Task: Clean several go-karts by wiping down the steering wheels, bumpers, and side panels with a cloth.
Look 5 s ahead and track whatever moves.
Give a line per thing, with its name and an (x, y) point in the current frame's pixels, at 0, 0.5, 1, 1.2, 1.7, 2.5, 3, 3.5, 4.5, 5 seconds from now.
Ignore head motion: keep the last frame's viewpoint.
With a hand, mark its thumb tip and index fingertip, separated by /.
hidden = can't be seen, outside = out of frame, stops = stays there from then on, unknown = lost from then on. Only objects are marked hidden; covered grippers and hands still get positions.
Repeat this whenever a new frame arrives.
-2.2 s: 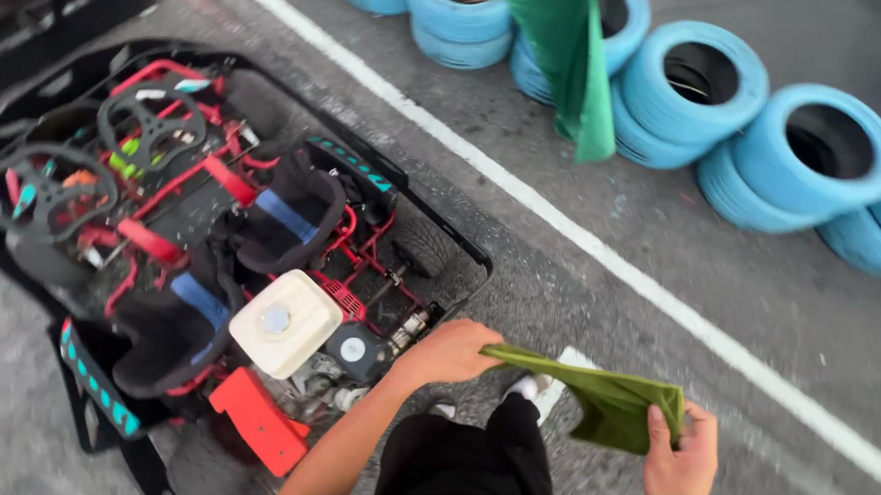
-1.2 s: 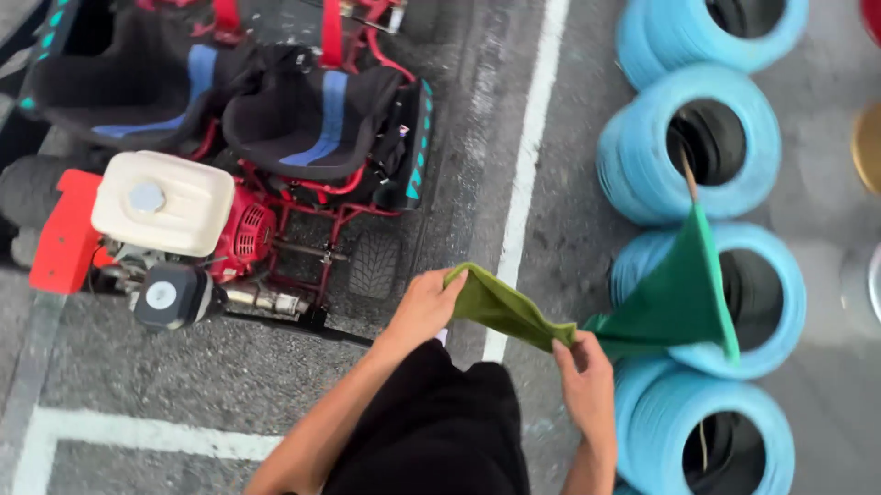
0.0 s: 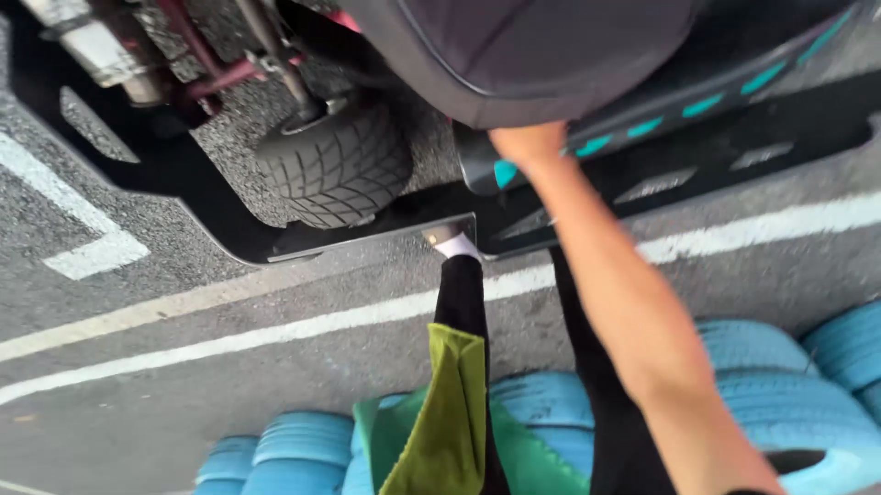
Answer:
olive green cloth: hidden hidden (499, 413) (517, 394) (497, 422) (537, 475) (609, 347) outside (506, 139) (487, 149)
black seat belt with metal buckles: (475, 135) (546, 163) (866, 11) (866, 11) (686, 46) (541, 295) (664, 187) (687, 121) (717, 38) (717, 38)
right hand: (490, 111)/(499, 74) (556, 202)/(595, 148) outside (810, 8)/outside (710, 20)/(692, 16) (586, 261)/(536, 239) (771, 177)/(755, 149) unknown

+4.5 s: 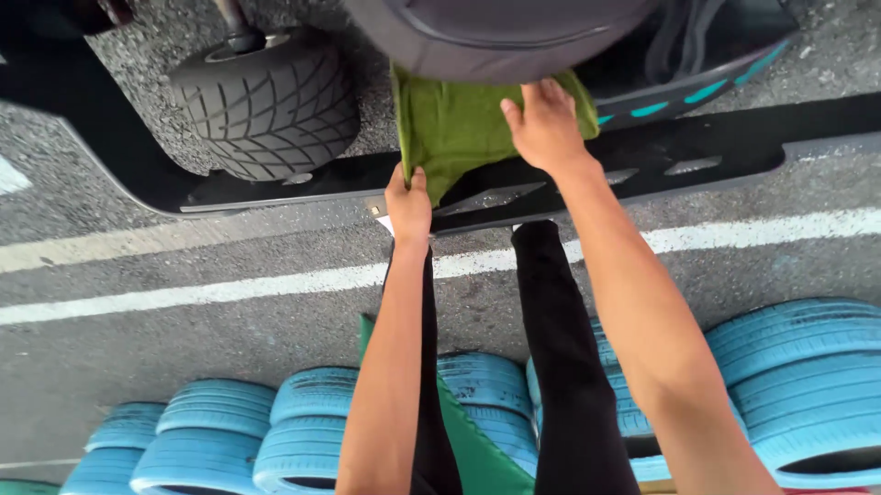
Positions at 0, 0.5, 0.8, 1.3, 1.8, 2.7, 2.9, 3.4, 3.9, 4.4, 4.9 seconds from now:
olive green cloth: (475, 124) (454, 131) (719, 77) (507, 126) (567, 116) (684, 96) (709, 90) (551, 169) (844, 125) (541, 200) (706, 160)
left hand: (420, 170)/(421, 162) (423, 197)/(401, 169) (462, 205)/(441, 172) (481, 210)/(460, 174) (499, 212)/(479, 174) (462, 216)/(444, 180) (470, 221)/(452, 185) (439, 236)/(422, 205) (487, 233)/(473, 205) (489, 226)/(473, 188) (428, 262)/(413, 231)
right hand: (502, 97)/(523, 60) (459, 81)/(457, 44) (586, 42)/(592, 24) (469, 115)/(470, 85) unknown

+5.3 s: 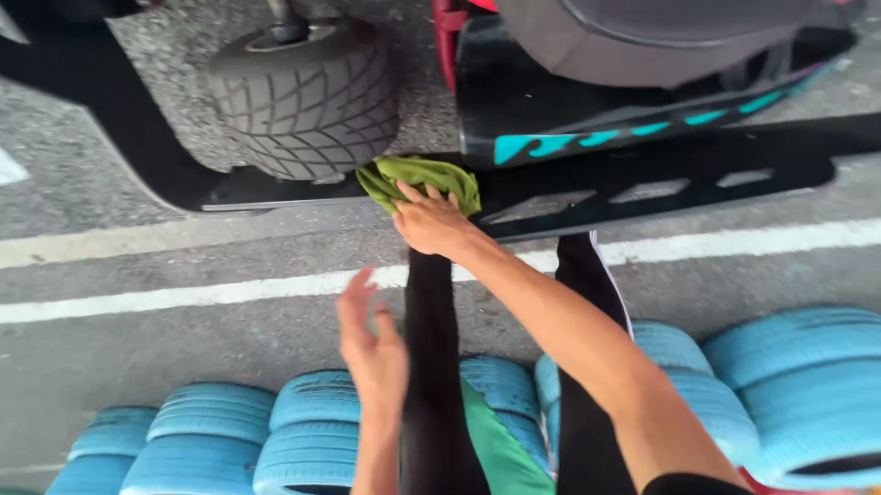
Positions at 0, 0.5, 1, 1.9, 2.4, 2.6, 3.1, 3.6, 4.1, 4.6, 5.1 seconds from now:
olive green cloth: (420, 183) (809, 157) (847, 133) outside outside outside outside outside outside hidden outside
left hand: (385, 311)/(371, 275) (554, 314)/(551, 277) (824, 252)/(821, 211) outside outside outside outside outside unknown
right hand: (401, 223)/(397, 207) (756, 199)/(762, 191) (836, 161)/(818, 172) outside outside outside outside outside outside unknown

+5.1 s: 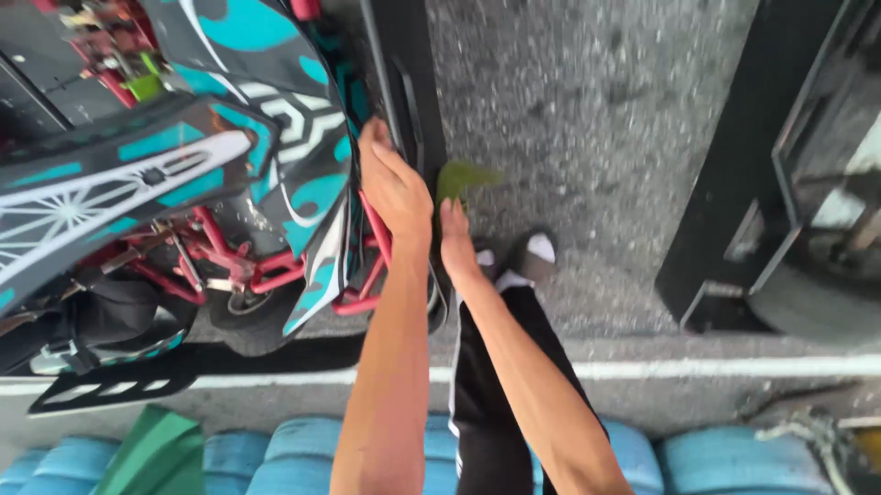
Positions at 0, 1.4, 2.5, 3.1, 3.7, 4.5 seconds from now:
olive green cloth: (461, 182) outside outside outside outside outside
left hand: (376, 141)/(374, 118) (326, 6)/outside outside outside outside outside
right hand: (445, 205)/(451, 194) outside outside outside outside outside

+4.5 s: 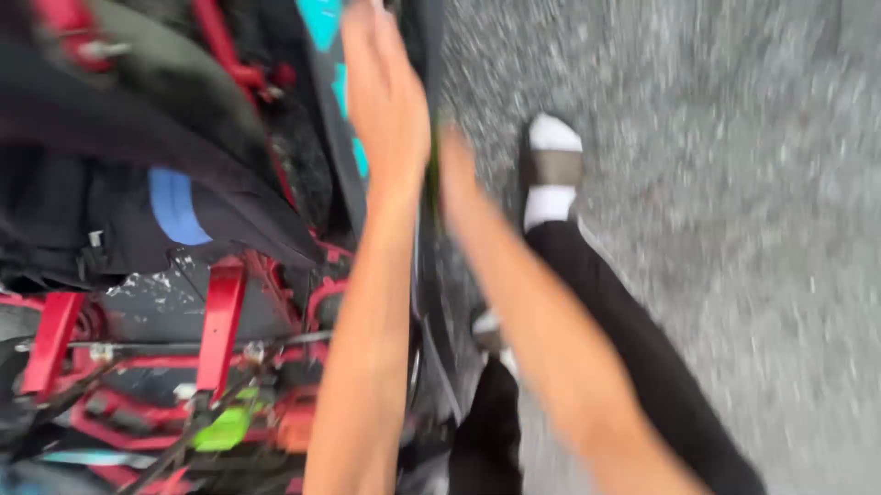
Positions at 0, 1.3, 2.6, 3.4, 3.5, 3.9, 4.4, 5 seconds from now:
olive green cloth: (438, 165) outside hidden outside outside outside outside outside
left hand: (386, 45)/(384, 28) outside unknown
right hand: (448, 132)/(436, 131) outside unknown

